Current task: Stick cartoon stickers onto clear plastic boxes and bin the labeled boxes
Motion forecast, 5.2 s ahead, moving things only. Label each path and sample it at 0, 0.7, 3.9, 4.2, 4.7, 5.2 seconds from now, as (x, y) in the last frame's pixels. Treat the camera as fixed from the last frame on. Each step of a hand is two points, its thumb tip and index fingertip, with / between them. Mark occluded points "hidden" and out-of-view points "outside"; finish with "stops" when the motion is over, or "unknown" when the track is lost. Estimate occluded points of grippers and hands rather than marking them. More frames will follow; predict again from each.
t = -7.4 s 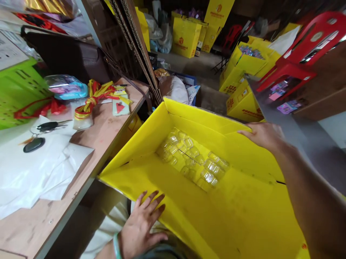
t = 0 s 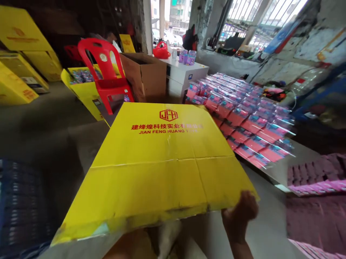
large yellow cardboard box: (162, 165) (177, 175) (181, 171) stops
bunch of clear plastic boxes: hidden (182, 157) (176, 150) (177, 149) (178, 157) (179, 167)
right hand: (224, 200)/(240, 192) (178, 188)/(183, 173) (186, 166)/(190, 162) (186, 165)/(192, 159) unknown

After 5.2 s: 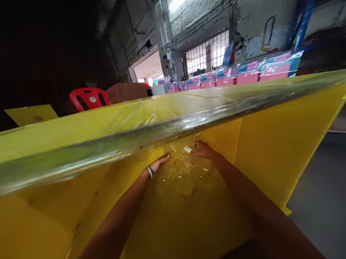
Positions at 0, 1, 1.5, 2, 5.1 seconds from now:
bunch of clear plastic boxes: (184, 167) (181, 173) (178, 170) (176, 168) hidden
right hand: (190, 155)/(193, 149) (203, 178)/(208, 163) unknown

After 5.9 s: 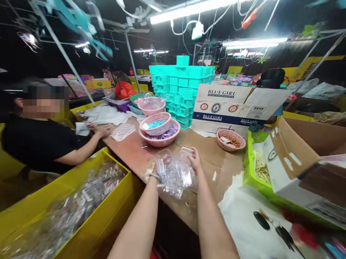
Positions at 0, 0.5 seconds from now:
bunch of clear plastic boxes: (174, 173) (194, 148)
right hand: (187, 153)/(190, 148) (206, 140)/(205, 137)

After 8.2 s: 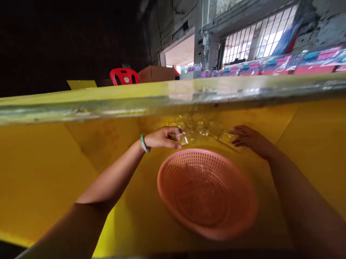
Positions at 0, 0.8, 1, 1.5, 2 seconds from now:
small batch of clear plastic boxes: (205, 133) (207, 189) (204, 192) (205, 191) (203, 189)
right hand: (234, 137)/(231, 132) (218, 179)/(216, 171) (215, 178)/(215, 173) (217, 178)/(215, 170) (217, 178)/(214, 175)

